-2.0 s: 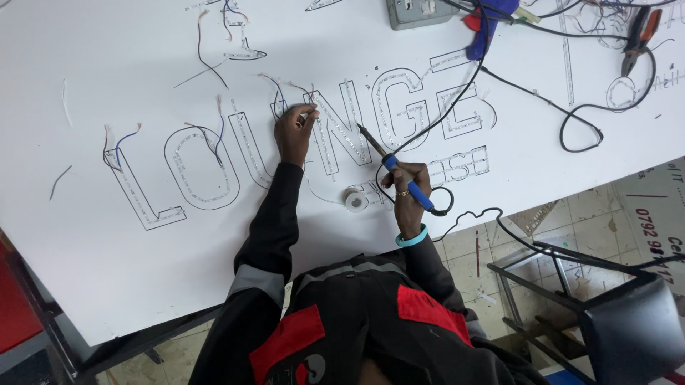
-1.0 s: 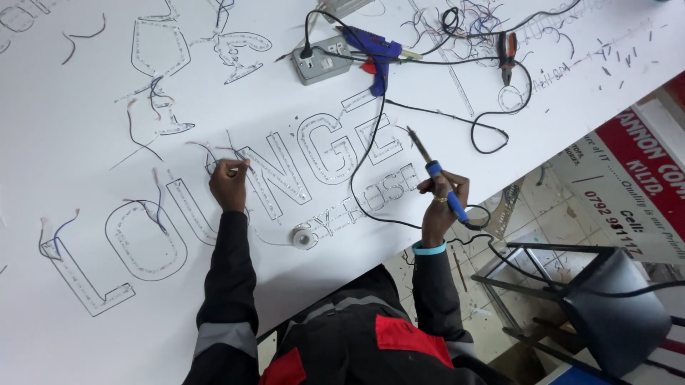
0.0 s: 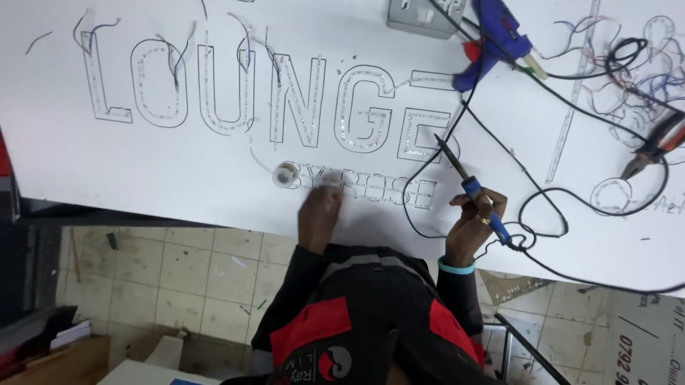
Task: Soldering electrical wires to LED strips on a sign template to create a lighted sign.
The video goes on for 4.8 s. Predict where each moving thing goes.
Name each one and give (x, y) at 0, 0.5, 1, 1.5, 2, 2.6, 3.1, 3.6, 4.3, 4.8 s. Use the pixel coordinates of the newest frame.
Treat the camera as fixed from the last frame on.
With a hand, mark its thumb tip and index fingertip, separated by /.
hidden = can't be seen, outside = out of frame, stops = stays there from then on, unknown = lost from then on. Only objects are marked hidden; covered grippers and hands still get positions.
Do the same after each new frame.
blue soldering iron: (474, 190) (425, 181) (456, 201) (443, 190) (454, 199) (461, 202) (459, 200) (443, 193) stops
left hand: (339, 193)/(338, 196) (255, 128)/(246, 116) (316, 143)/(305, 151) (313, 128)/(311, 137) (319, 136)/(321, 144) (338, 140)/(345, 137) (295, 129)/(304, 132) (357, 154)/(359, 152) (322, 137)/(319, 137) (318, 128)/(319, 126)
right hand: (485, 195)/(486, 191) (431, 178)/(430, 180) (468, 199)/(462, 199) (453, 181)/(450, 185) (465, 193)/(461, 195) (472, 199)/(466, 200) (470, 197)/(464, 197) (451, 189)/(450, 190) stops

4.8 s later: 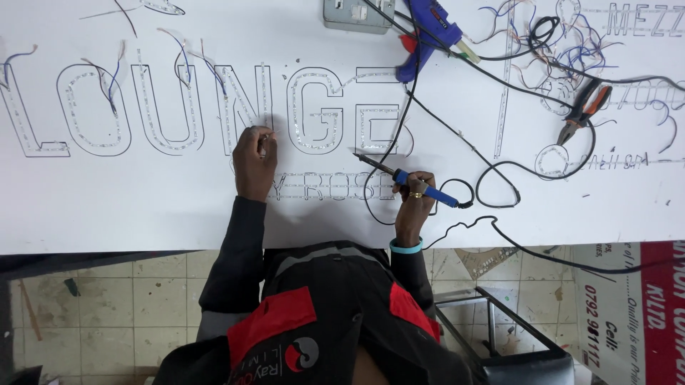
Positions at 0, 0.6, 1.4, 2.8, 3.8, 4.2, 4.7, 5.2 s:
blue soldering iron: (407, 180) (369, 100) (350, 81) (347, 88) stops
left hand: (270, 135)/(271, 134) (287, 98)/(286, 97) (288, 95)/(285, 93) (291, 93)/(289, 94) (282, 96)/(282, 100) (288, 95)/(285, 101) stops
right hand: (412, 175)/(413, 175) (359, 94)/(367, 91) (349, 73)/(350, 80) (346, 82)/(344, 92) stops

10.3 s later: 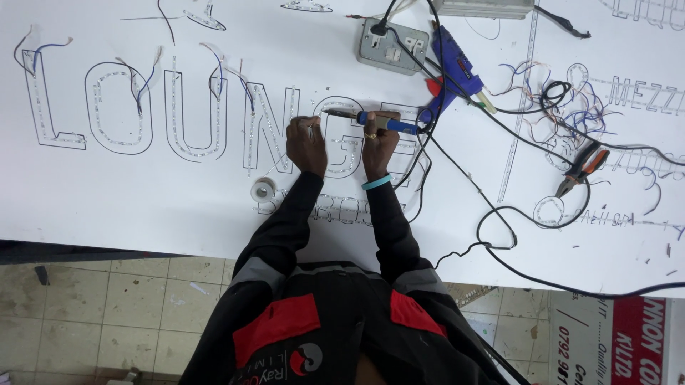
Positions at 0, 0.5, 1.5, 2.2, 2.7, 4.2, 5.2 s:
blue soldering iron: (370, 120) (395, 132) (381, 176) (367, 180) (362, 182) (408, 204) (397, 200)
short blue wire: hidden hidden outside hidden hidden (319, 164) (316, 169)
left hand: (318, 119)/(316, 122) (321, 137)/(320, 141) outside outside outside (326, 163)/(329, 163) (324, 167)/(323, 166)
right hand: (373, 116)/(371, 120) (405, 126)/(402, 127) (384, 181)/(389, 175) (364, 187)/(371, 183) (359, 186)/(364, 183) (414, 205)/(413, 198) (405, 204)/(403, 196)

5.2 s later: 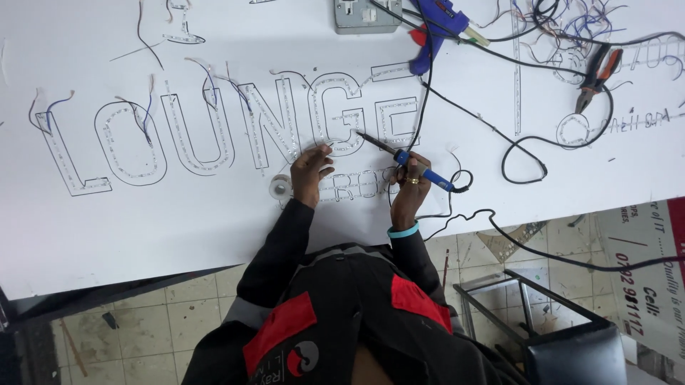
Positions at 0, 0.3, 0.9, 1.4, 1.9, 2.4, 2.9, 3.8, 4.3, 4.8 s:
blue soldering iron: (405, 158) (407, 162) (415, 163) (419, 164) (415, 166) (414, 163) (407, 163) (401, 163) stops
short blue wire: (319, 151) (330, 154) (291, 80) (295, 65) (318, 142) (333, 154) stops
left hand: (326, 146)/(325, 147) (341, 154)/(337, 151) (286, 90)/(273, 91) (300, 90)/(296, 78) (321, 145)/(318, 143) (342, 155)/(339, 152) stops
right hand: (414, 160)/(409, 153) (415, 161)/(410, 155) (424, 161)/(419, 155) (428, 161)/(422, 160) (424, 164)/(418, 159) (428, 158)/(417, 157) (420, 157)/(409, 158) (414, 158)/(403, 156) stops

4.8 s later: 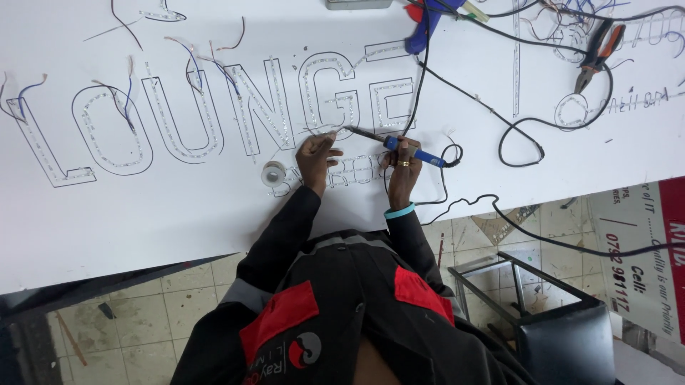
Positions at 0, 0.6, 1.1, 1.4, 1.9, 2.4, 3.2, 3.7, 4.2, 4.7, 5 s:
blue soldering iron: (395, 144) (394, 144) (395, 145) (395, 145) (407, 147) (465, 160) (453, 150) (456, 156) (440, 153) (435, 157) (430, 163)
short blue wire: (330, 133) (330, 132) (330, 132) (330, 132) (328, 134) (295, 163) (308, 171) (305, 166) (311, 169) (300, 165) (298, 161)
left hand: (333, 135)/(330, 137) (333, 135)/(329, 137) (333, 134)/(329, 137) (333, 135)/(329, 137) (336, 137)/(330, 138) (307, 176)/(314, 170) (317, 181)/(316, 174) (307, 179)/(308, 169) (314, 180)/(313, 176) (310, 172)/(306, 171) (310, 167)/(307, 169)
right hand: (407, 140)/(398, 137) (407, 140)/(397, 137) (407, 141)/(397, 138) (406, 141)/(398, 137) (418, 145)/(410, 139) (483, 163)/(474, 154) (468, 151)/(461, 143) (475, 155)/(465, 149) (458, 150)/(446, 147) (456, 151)/(442, 150) (445, 151)/(435, 160)

